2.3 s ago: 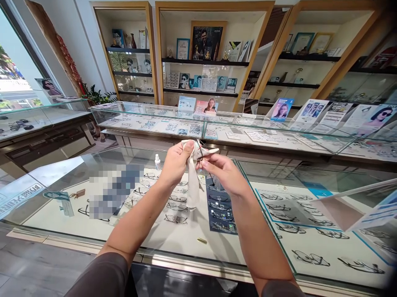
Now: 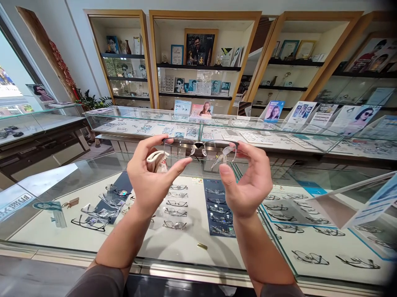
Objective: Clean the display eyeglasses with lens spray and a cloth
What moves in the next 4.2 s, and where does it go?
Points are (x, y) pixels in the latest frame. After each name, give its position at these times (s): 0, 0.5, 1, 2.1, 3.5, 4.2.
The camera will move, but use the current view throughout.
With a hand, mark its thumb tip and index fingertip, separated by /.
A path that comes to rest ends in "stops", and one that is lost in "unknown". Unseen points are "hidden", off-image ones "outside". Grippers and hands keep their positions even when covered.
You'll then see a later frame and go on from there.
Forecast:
beige cleaning cloth: (158, 161) (158, 159) (160, 156) (161, 157) (165, 155) (162, 158)
left hand: (192, 157)/(167, 137) (191, 155)/(170, 136) (190, 154)/(173, 133) (190, 154)/(172, 135) (192, 153)/(179, 138) (194, 156)/(172, 138)
right hand: (222, 164)/(236, 145) (218, 161)/(228, 148) (219, 161)/(233, 145) (221, 159)/(234, 142) (223, 160)/(234, 143) (217, 159)/(228, 140)

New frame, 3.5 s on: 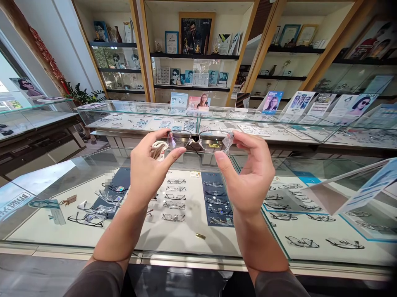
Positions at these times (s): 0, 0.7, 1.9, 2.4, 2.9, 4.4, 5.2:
left hand: (186, 147)/(173, 132) (188, 150)/(164, 132) (185, 146)/(166, 127) (190, 152)/(162, 129) (185, 146)/(166, 126) (186, 146)/(155, 122) (190, 149)/(159, 121)
right hand: (219, 153)/(230, 134) (213, 152)/(224, 132) (215, 152)/(229, 133) (213, 149)/(221, 132) (214, 151)/(227, 133) (216, 152)/(229, 131) (236, 144)/(235, 142)

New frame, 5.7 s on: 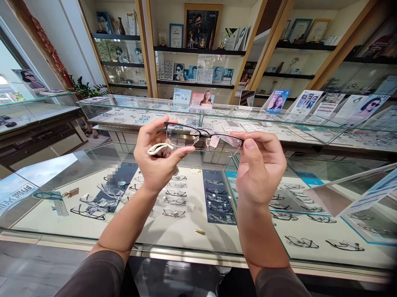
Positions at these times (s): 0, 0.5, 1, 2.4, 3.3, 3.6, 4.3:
black half-rim eyeglasses: (203, 138) (203, 138) (203, 138) (209, 140) (177, 196) (177, 204) (167, 221)
beige cleaning cloth: (160, 150) (159, 150) (157, 149) (165, 148) (144, 186) (130, 201) (160, 228)
left hand: (197, 152)/(168, 119) (198, 155)/(166, 118) (196, 156)/(166, 118) (202, 150)/(177, 124) (178, 200)/(170, 165) (160, 207)/(146, 180) (174, 227)/(176, 223)
right hand: (245, 140)/(242, 138) (239, 139)/(221, 132) (242, 141)/(227, 141) (249, 136)/(231, 130) (182, 193)/(184, 194) (178, 202)/(180, 199) (175, 228)/(173, 225)

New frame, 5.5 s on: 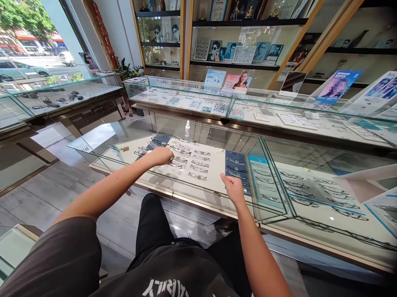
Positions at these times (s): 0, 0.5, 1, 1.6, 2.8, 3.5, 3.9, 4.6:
beige cleaning cloth: hidden hidden hidden (201, 148) (212, 142) (210, 146) (211, 147) (207, 149)
thin metal-frame eyeglasses: hidden (182, 152) (182, 148) (220, 130) (218, 136) (216, 140) (218, 141) (211, 132)
left hand: (168, 162)/(169, 162) (172, 156)/(174, 156) (175, 146)/(174, 148) (219, 133)/(214, 136) (216, 140)/(215, 143) (215, 141)/(214, 144) (216, 142)/(214, 145) (209, 133)/(207, 137)
right hand: (220, 173)/(233, 186) (223, 173)/(233, 187) (226, 174)/(235, 188) (230, 172)/(235, 187) (219, 139)/(218, 146) (229, 136)/(241, 130) (225, 140)/(237, 131) (225, 146)/(228, 134)

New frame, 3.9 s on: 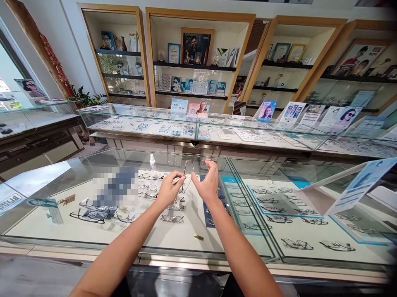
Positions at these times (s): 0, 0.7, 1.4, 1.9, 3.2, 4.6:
beige cleaning cloth: (177, 190) (171, 196) (174, 200) (175, 196) stops
small white spray bottle: (153, 163) (153, 163) (153, 163) (153, 163) (168, 161) (172, 174)
thin metal-frame eyeglasses: (187, 175) (177, 167) (182, 169) (195, 166) (199, 166) (181, 176)
left hand: (184, 177)/(184, 180) (175, 169)/(175, 172) (182, 174)/(182, 177) (184, 176)/(182, 168) (173, 164)/(166, 148) (174, 170)/(171, 181)
right hand: (194, 172)/(204, 162) (196, 178)/(196, 165) (180, 181)/(179, 175) (192, 173)/(190, 167) (195, 170)/(193, 166) (183, 183)/(180, 185)

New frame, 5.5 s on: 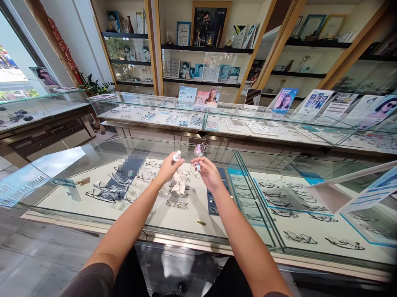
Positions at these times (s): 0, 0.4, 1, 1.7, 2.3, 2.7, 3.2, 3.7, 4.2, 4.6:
beige cleaning cloth: (180, 183) (180, 183) (180, 183) (180, 186) (190, 188) (195, 190) (195, 181) (188, 181) (190, 173) (196, 169)
small white spray bottle: (176, 157) (176, 146) (177, 153) stops
left hand: (183, 159)/(179, 162) (177, 149)/(177, 147) (178, 157)/(176, 152) (180, 171)/(176, 171) (184, 164)/(177, 167) (192, 161)/(189, 164) (193, 162)/(190, 166) (196, 168)/(189, 166) (197, 168)/(197, 170) (198, 172)/(193, 170)

